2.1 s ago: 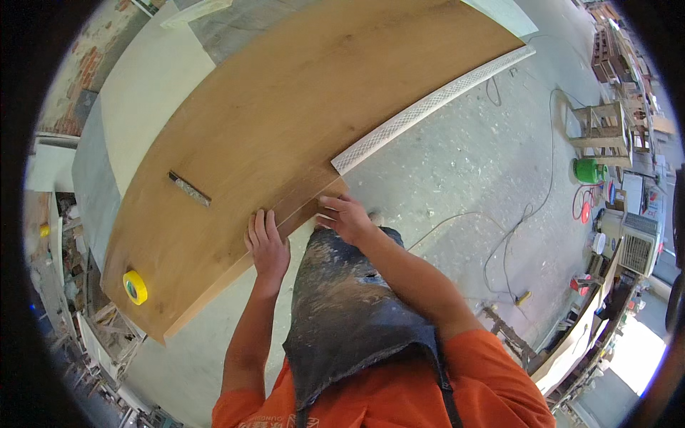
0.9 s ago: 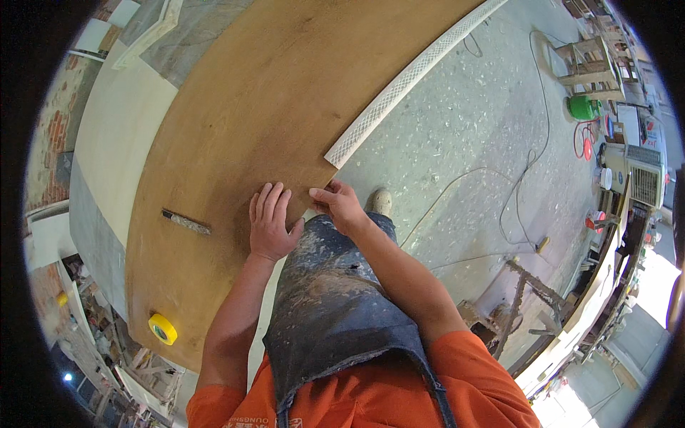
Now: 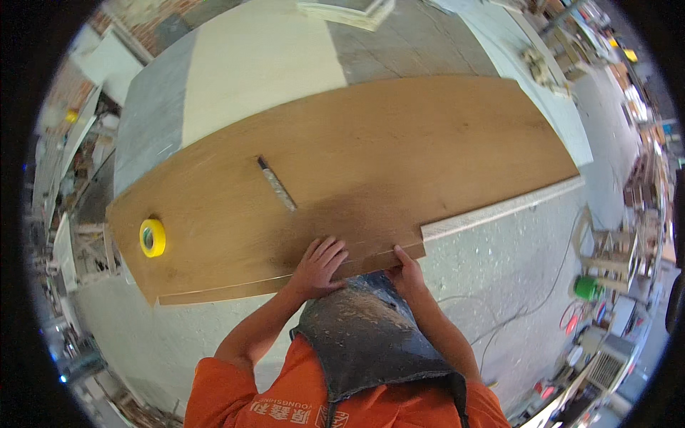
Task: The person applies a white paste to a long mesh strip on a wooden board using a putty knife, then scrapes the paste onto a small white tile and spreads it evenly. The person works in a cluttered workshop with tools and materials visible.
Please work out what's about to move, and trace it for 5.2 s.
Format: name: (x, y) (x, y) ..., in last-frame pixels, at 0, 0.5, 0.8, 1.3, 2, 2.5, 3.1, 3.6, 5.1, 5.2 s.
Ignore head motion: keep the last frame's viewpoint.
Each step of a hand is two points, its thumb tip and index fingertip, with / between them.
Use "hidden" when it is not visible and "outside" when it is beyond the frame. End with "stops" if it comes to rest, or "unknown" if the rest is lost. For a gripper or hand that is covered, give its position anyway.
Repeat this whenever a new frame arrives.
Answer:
long wood-look strip with mesh backing: (284, 285) (284, 266) (300, 251) (237, 188) stops
left hand: (343, 283)/(345, 253) (274, 271)/(273, 266) (289, 253)/(291, 241) (467, 264)/(476, 257) outside outside outside outside outside outside
right hand: (397, 248)/(393, 249) (391, 241)/(384, 247) (413, 268)/(406, 263) (445, 338)/(441, 329) (446, 410)/(445, 405) (414, 412)/(411, 408) (363, 423)/(362, 419) (296, 411)/(296, 407) outside outside

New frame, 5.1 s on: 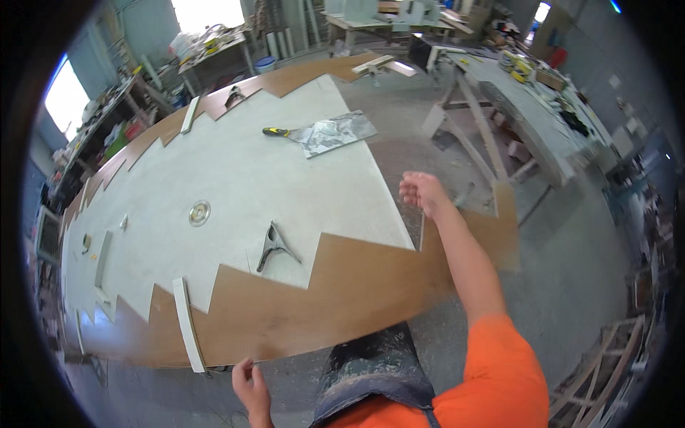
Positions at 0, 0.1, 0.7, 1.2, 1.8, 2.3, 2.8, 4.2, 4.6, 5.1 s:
small stained tile with white paste: (337, 133) (337, 133) (324, 158) (302, 192) (290, 216) outside outside outside outside hidden
putty knife with black and yellow handle: (287, 133) (287, 133) (287, 133) (287, 133) (300, 169) (363, 249) (259, 290) outside hidden hidden
left hand: (255, 368)/(251, 362) (251, 390)/(245, 385) (333, 242)/(332, 240) (290, 224)/(297, 216) (274, 241)/(279, 234) outside outside outside unknown
right hand: (406, 177)/(403, 176) (391, 151)/(389, 151) (350, 178)/(350, 181) (329, 241)/(316, 240) (310, 158)/(301, 157) (368, 250)/(353, 252) (264, 296)/(257, 294) outside unknown

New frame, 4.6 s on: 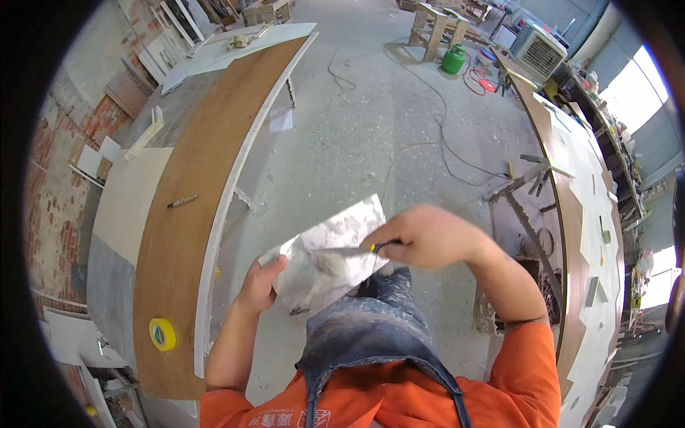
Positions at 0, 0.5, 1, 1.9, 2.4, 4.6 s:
small stained tile with white paste: (326, 255) (261, 123) (251, 112) (247, 105) (249, 117) (236, 135)
putty knife with black and yellow handle: (369, 249) (291, 53) (289, 41) (313, 26) (331, 35) (325, 50)
left hand: (280, 255)/(297, 248) (221, 153)/(237, 143) (227, 145)/(235, 138) (225, 123)/(230, 122) (222, 116)/(225, 128) (207, 138)/(213, 146)
right hand: (388, 249)/(367, 241) (323, 132)/(311, 114) (321, 114)/(309, 104) (329, 100)/(317, 97) (333, 79)/(330, 82) (335, 91)/(332, 93)

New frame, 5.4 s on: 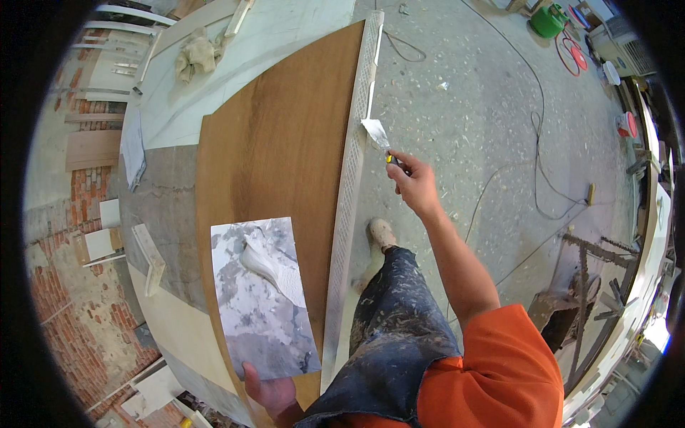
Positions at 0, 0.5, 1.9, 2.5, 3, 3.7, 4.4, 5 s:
small stained tile with white paste: (262, 293) (261, 295) (266, 289) (258, 293) (257, 304) (257, 304) (256, 308) (263, 299)
putty knife with black and yellow handle: (387, 155) (396, 161) (327, 295) (407, 203) (378, 149) (383, 185) (358, 201) (344, 283)
right hand: (390, 167)/(389, 155) (401, 168)/(396, 158) (348, 305)/(328, 289) (407, 217)/(401, 202) (378, 159)/(376, 149) (380, 195)/(384, 183) (356, 213)/(360, 198) (356, 291)/(347, 267)

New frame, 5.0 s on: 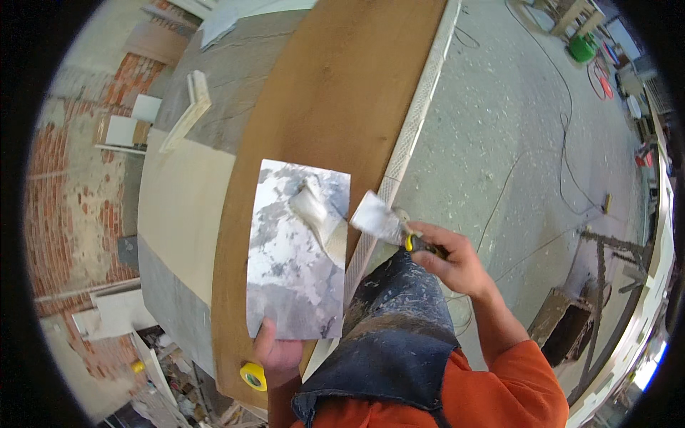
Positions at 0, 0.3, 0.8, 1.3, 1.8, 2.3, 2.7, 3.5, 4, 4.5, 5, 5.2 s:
small stained tile with white paste: (299, 250) (299, 245) (285, 246) (283, 272) (283, 273) (282, 277) (282, 278) (288, 269) (264, 273) (260, 308) (256, 314) (256, 314)
putty knife with black and yellow handle: (406, 239) (371, 256) (445, 211) (413, 181) (404, 211) (408, 189) (391, 203) (339, 273) (386, 257) (394, 212) (379, 220) (380, 230)
left hand: (263, 321)/(266, 287) (275, 320)/(269, 284) (258, 317)/(266, 285) (250, 330)/(257, 302) (248, 330)/(253, 301) (247, 328)/(256, 304) (246, 328)/(257, 305) (266, 330)/(263, 303) (252, 331)/(249, 306) (235, 358)/(243, 337) (233, 364)/(240, 343) (234, 364)/(241, 342)
right hand: (419, 248)/(413, 221) (391, 271)/(374, 250) (447, 221)/(441, 212) (415, 190)/(413, 182) (402, 220)/(406, 210) (409, 195)/(406, 187) (388, 212)/(392, 203) (357, 286)/(343, 268) (397, 266)/(390, 253) (395, 220)/(392, 213) (377, 229)/(380, 220) (379, 239)/(382, 230)

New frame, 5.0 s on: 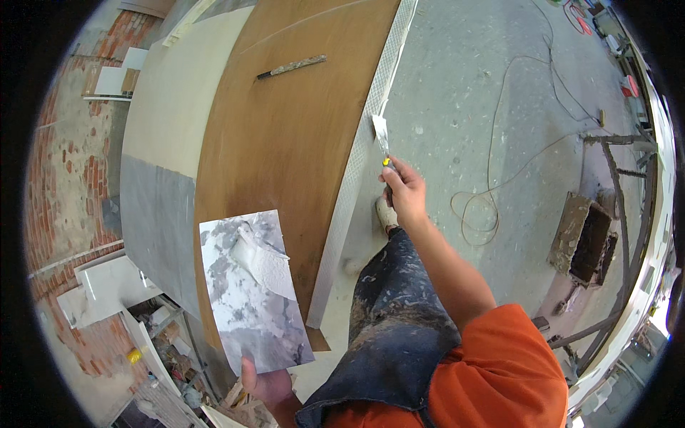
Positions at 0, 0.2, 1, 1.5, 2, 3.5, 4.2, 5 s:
small stained tile with white paste: (254, 292) (254, 292) (250, 295) (252, 295) (259, 291) (229, 308) (223, 308) (250, 244)
putty knife with black and yellow handle: (386, 159) (388, 170) (376, 157) (373, 216) (313, 311) (378, 229) (360, 236) (379, 304)
left hand: (241, 361)/(242, 328) (242, 360)/(243, 326) (235, 360)/(236, 328) (231, 357)/(231, 326) (246, 352)/(232, 317) (213, 362)/(213, 333) (208, 361)/(205, 334) (228, 310)/(234, 273)
right hand: (386, 171)/(387, 159) (387, 182)/(389, 169) (375, 172)/(378, 158) (370, 226)/(376, 212) (330, 328)/(319, 309) (376, 242)/(377, 227) (357, 248)/(362, 232) (397, 309)/(380, 299)

